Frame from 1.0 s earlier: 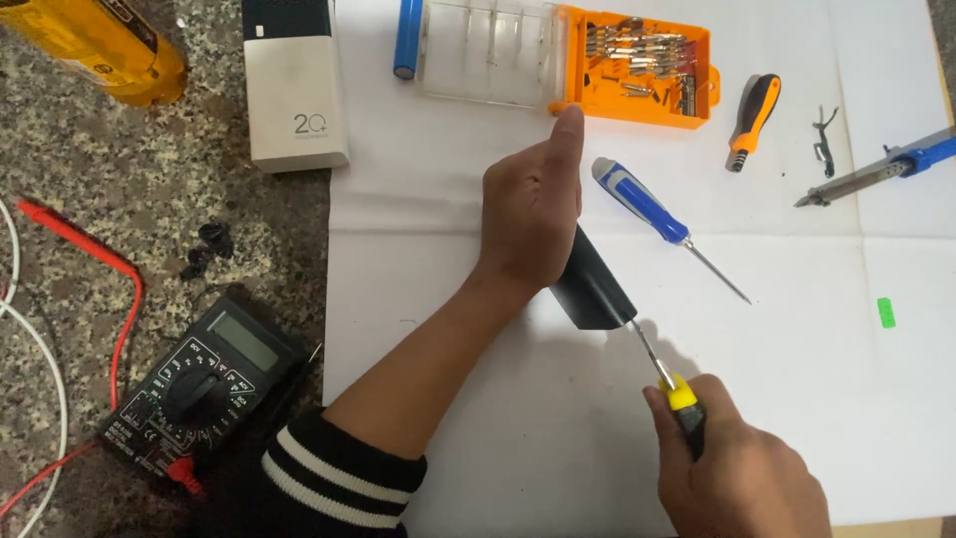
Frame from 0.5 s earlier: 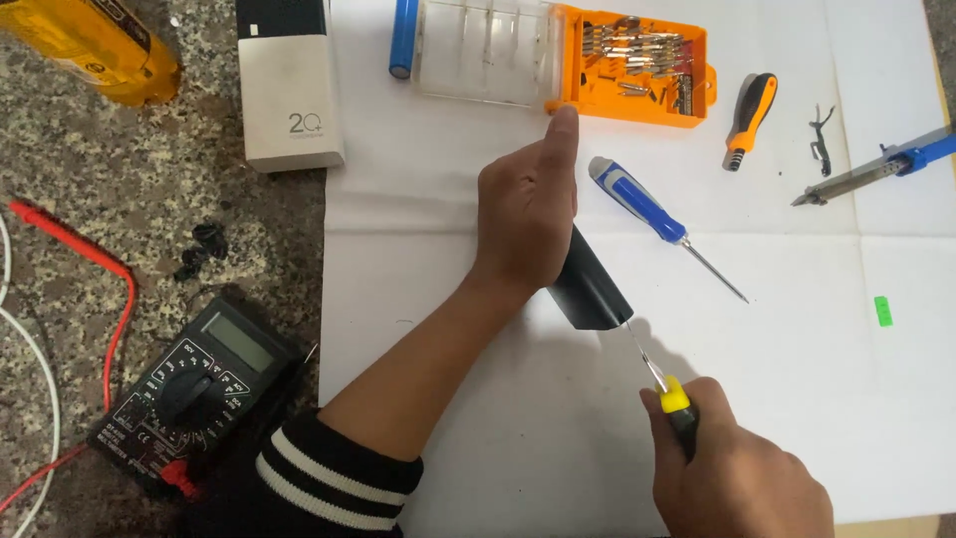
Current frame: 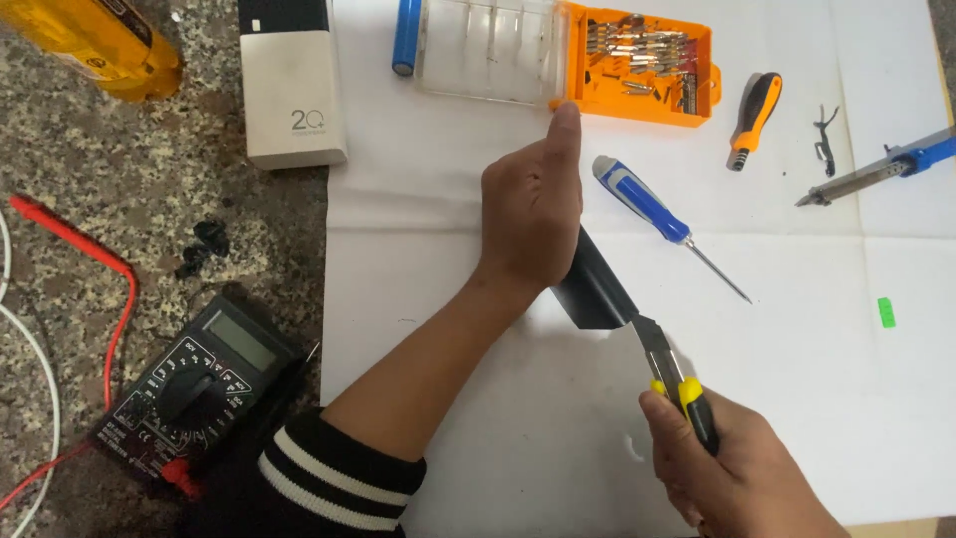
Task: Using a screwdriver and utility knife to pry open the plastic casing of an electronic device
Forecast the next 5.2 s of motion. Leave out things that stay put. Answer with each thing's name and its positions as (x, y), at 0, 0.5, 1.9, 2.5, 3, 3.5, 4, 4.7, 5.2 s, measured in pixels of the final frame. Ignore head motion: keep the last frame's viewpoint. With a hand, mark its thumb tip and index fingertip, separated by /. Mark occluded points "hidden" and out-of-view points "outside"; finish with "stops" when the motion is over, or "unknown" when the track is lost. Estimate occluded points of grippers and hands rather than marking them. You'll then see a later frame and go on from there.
yellow and black utility knife: (677, 389) (682, 386) (716, 377) (694, 388) (678, 388) (675, 388) (678, 390) stops
left hand: (575, 125)/(582, 196) (572, 121)/(583, 200) (572, 121)/(586, 209) (579, 124)/(592, 209) (575, 123)/(593, 201) (574, 122)/(590, 205) (575, 122)/(591, 207) (572, 120)/(592, 201) (554, 110)/(579, 206)
right hand: (643, 389)/(681, 464) (633, 394)/(672, 452) (703, 398)/(752, 429) (660, 395)/(691, 449) (621, 368)/(650, 421) (625, 369)/(647, 418) (626, 363)/(646, 412) (634, 358)/(651, 404) (649, 379)/(665, 424)

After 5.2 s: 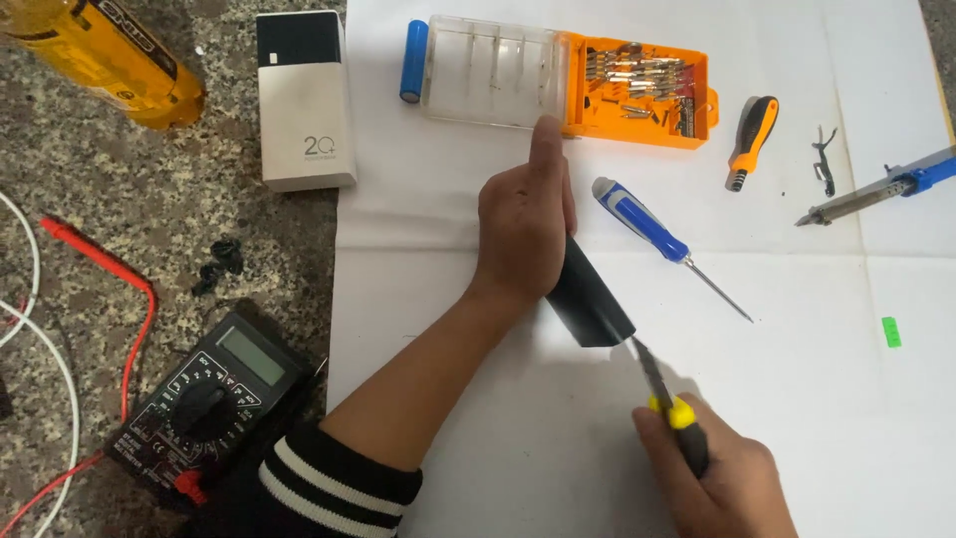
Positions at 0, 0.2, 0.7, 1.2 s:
black plastic device casing: (583, 291) (568, 277) stops
yellow and black utility knife: (672, 408) (724, 425) (643, 424) (626, 423)
left hand: (546, 131)/(572, 220) (505, 110)/(554, 206) stops
right hand: (645, 390)/(661, 435) (646, 425)/(662, 472) (610, 412)/(610, 462) (596, 416)/(582, 466)

